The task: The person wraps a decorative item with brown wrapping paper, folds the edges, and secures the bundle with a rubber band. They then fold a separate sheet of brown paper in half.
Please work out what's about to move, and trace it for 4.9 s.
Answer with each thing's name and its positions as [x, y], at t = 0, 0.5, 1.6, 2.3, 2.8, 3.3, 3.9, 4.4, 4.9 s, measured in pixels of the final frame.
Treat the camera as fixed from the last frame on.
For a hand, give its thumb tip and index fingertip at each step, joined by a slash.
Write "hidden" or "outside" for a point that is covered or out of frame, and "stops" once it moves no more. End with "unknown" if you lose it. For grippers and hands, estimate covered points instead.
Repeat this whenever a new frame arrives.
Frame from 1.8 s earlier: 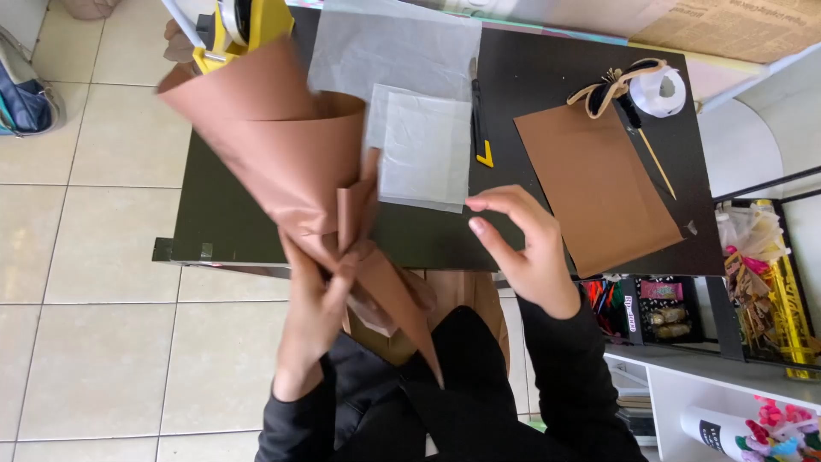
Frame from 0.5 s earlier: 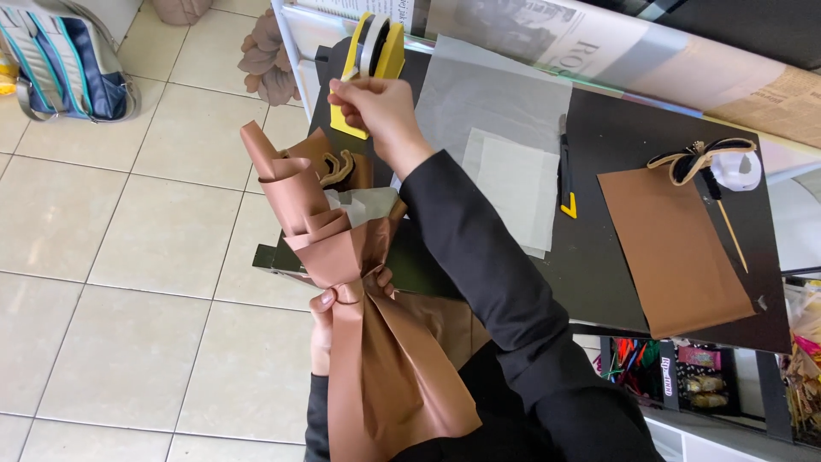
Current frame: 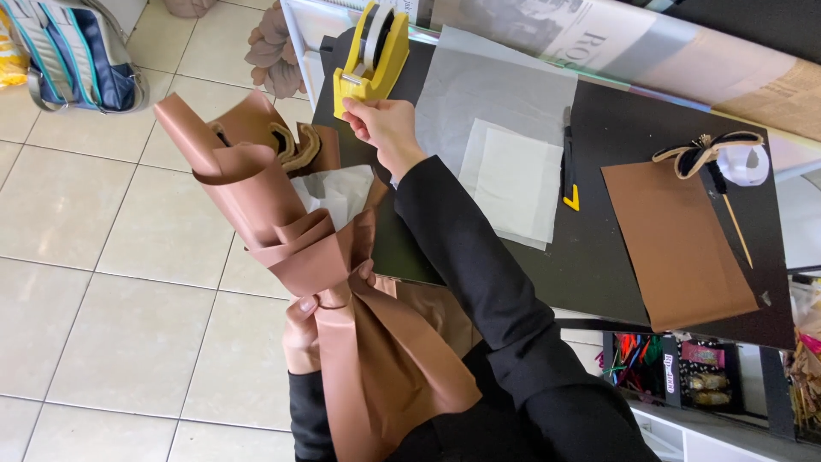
flower bouquet wrapped in brown paper: [318, 261] [324, 231] [490, 236] [496, 238] [489, 233] [493, 237] [497, 239] [501, 231] [472, 245]
strip of clear tape: [349, 95] [360, 138] [529, 297] [507, 280] [498, 272] [502, 279] [502, 286] hidden hidden
left hand: [322, 314]/[339, 256] [343, 279]/[347, 259] [504, 286]/[482, 236] [503, 292]/[481, 238] [503, 284]/[472, 227] [508, 299]/[476, 234] [519, 307]/[483, 232] [516, 302]/[482, 227] [446, 264]/[459, 272]
right hand: [341, 98]/[347, 110] [358, 134]/[360, 132] [553, 300]/[539, 306] [516, 281]/[514, 282] [508, 267]/[511, 273] [517, 274]/[570, 261] [507, 284]/[579, 237] [497, 281]/[593, 238] [546, 321]/[521, 291]

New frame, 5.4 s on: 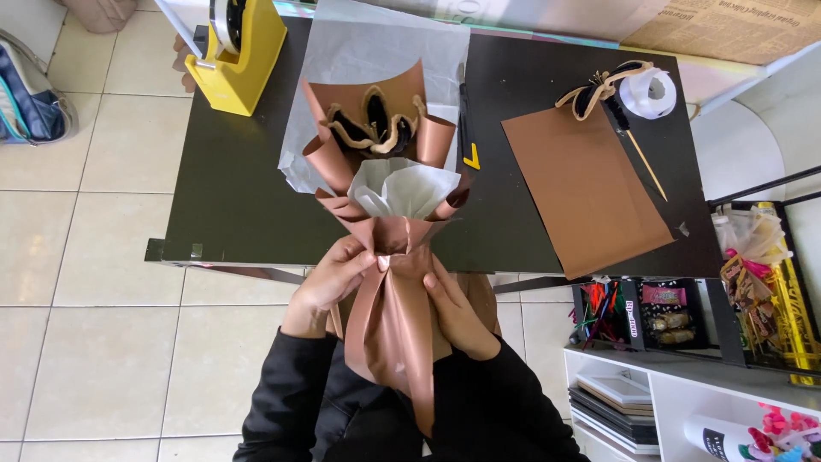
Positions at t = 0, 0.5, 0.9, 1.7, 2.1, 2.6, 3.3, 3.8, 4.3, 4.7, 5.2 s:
flower bouquet wrapped in brown paper: [391, 221] [391, 223] [304, 207] [366, 178] [445, 184] [460, 186] [491, 174] [500, 172] [506, 175] [520, 175] [514, 182]
left hand: [378, 253]/[380, 259] [429, 258]/[405, 279] [345, 210]/[350, 220] [400, 197]/[363, 171] [428, 220]/[415, 194] [446, 263]/[434, 261] [438, 310]/[426, 312] [427, 291]/[423, 285] [422, 318]/[416, 316] [421, 309]/[416, 294] [410, 305]/[407, 293]
right hand: [426, 270]/[416, 238] [427, 281]/[416, 245] [458, 362]/[477, 303] [505, 284]/[485, 249] [454, 221]/[437, 204] [433, 196]/[431, 218] [502, 193]/[459, 184] [507, 189]/[451, 182] [522, 196]/[464, 180] [538, 202]/[477, 180] [505, 202]/[496, 172]

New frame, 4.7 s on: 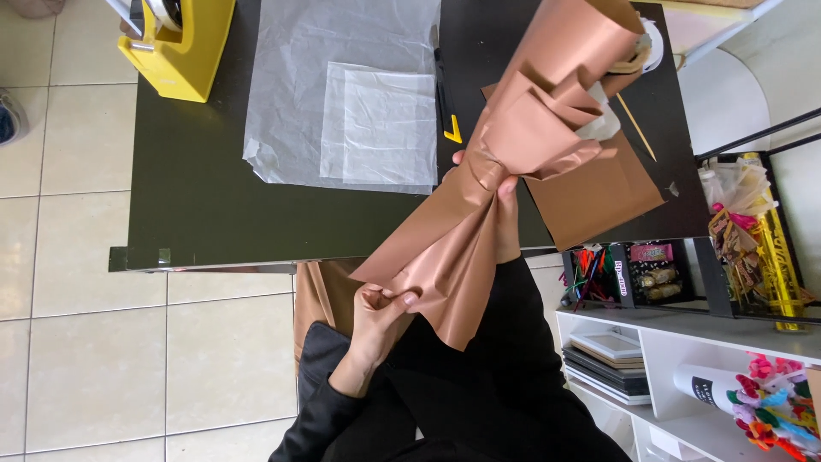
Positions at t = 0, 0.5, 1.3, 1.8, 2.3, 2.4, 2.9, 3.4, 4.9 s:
flower bouquet wrapped in brown paper: [503, 151] [497, 159] [476, 168] [462, 174] [478, 169] [480, 178] [423, 196] [419, 209] [422, 226]
left hand: [411, 297]/[405, 282] [400, 294]/[395, 281] [403, 314]/[401, 271] [392, 323]/[391, 312] [360, 311]/[365, 331] [306, 320]/[331, 321] [428, 240]/[412, 212] [420, 244]/[383, 213] [422, 268]/[388, 240]
right hand: [524, 182]/[457, 161] [489, 186]/[477, 152] [462, 190]/[464, 162] [461, 200]/[442, 192] [474, 196]/[459, 204] [463, 205]/[457, 205] [436, 229]/[423, 201] [430, 239]/[469, 222] [461, 219]/[469, 230]

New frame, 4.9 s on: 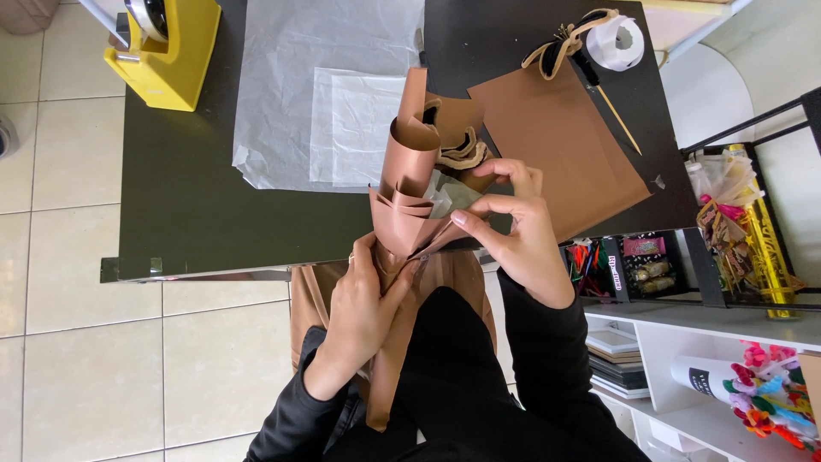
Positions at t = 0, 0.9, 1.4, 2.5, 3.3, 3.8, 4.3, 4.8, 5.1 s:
flower bouquet wrapped in brown paper: [413, 225] [403, 214] [402, 218] [420, 241] [424, 251] [423, 258] [423, 254] [421, 259] [419, 269]
left hand: [415, 267]/[381, 240] [397, 246]/[390, 235] [409, 251]/[378, 235] [429, 274]/[396, 249] [428, 276]/[395, 250] [427, 293]/[398, 265] [426, 289]/[400, 262] [422, 296]/[400, 269] [425, 304]/[403, 280]
right hand: [450, 216]/[459, 227] [453, 225]/[449, 226] [450, 208]/[452, 206] [439, 251]/[438, 260] [442, 290]/[452, 290] [459, 256]/[440, 271] [453, 286]/[447, 291] [437, 296]/[443, 303] [451, 290]/[460, 296]

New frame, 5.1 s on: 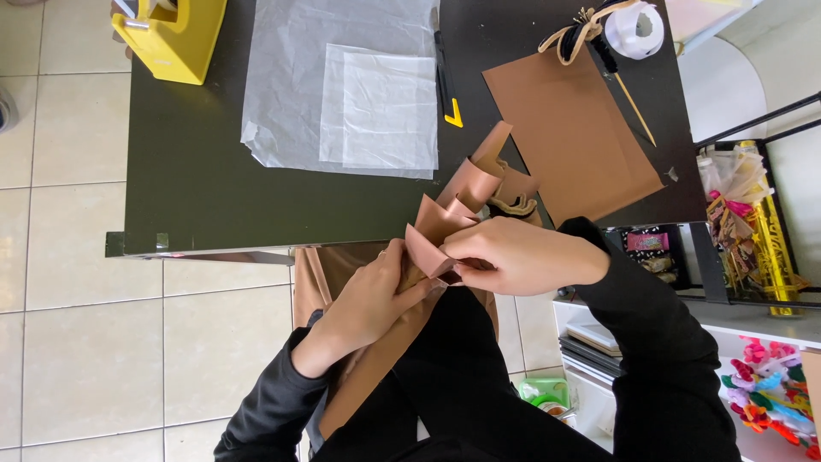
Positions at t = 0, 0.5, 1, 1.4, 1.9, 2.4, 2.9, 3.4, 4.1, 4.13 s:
flower bouquet wrapped in brown paper: [428, 250] [430, 250] [429, 249] [404, 170] [411, 179] [424, 191] [426, 191] [416, 203] [427, 210] [430, 210]
left hand: [433, 285]/[411, 262] [433, 287]/[411, 260] [430, 284]/[408, 257] [403, 229]/[368, 180] [376, 259]/[306, 239] [412, 287]/[411, 289] [336, 228]/[342, 196] [347, 236]/[358, 244] [362, 260]/[362, 247] [365, 262]/[365, 250]
right hand: [460, 272]/[470, 278] [440, 257]/[462, 275] [445, 251]/[464, 270] [564, 241]/[550, 258] [418, 262]/[436, 204] [454, 248]/[446, 227] [445, 249]/[443, 213] [445, 258]/[443, 225] [446, 263]/[444, 239] [447, 263]/[444, 241]

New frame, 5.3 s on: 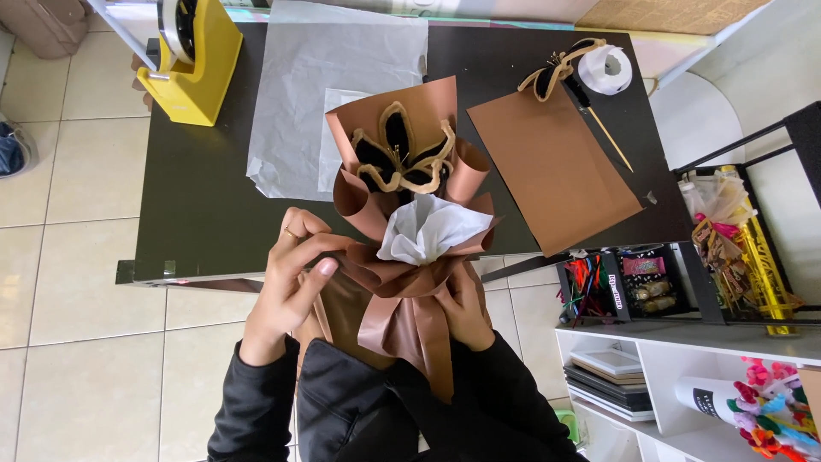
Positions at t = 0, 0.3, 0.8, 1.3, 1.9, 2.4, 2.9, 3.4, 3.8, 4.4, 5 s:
flower bouquet wrapped in brown paper: [413, 228] [400, 230] [397, 216] [424, 216] [395, 220] [425, 235] [421, 237] [392, 224] [405, 235] [407, 235] [382, 218]
left hand: [330, 260]/[356, 249] [336, 253]/[348, 254] [370, 287]/[333, 236] [335, 318]/[352, 284] [410, 291]/[402, 246] [410, 306]/[412, 270] [406, 313]/[414, 284] [400, 281]/[403, 264] [407, 286]/[395, 277] [406, 288]/[399, 279] [387, 261]/[392, 275]
right hand: [442, 279]/[436, 249] [429, 279]/[427, 245] [422, 268]/[423, 247] [444, 274]/[446, 241] [418, 276]/[427, 241] [425, 287]/[439, 256] [430, 296]/[445, 264] [470, 262]/[489, 233] [430, 286]/[415, 284] [448, 280]/[402, 287] [489, 227]/[489, 218]

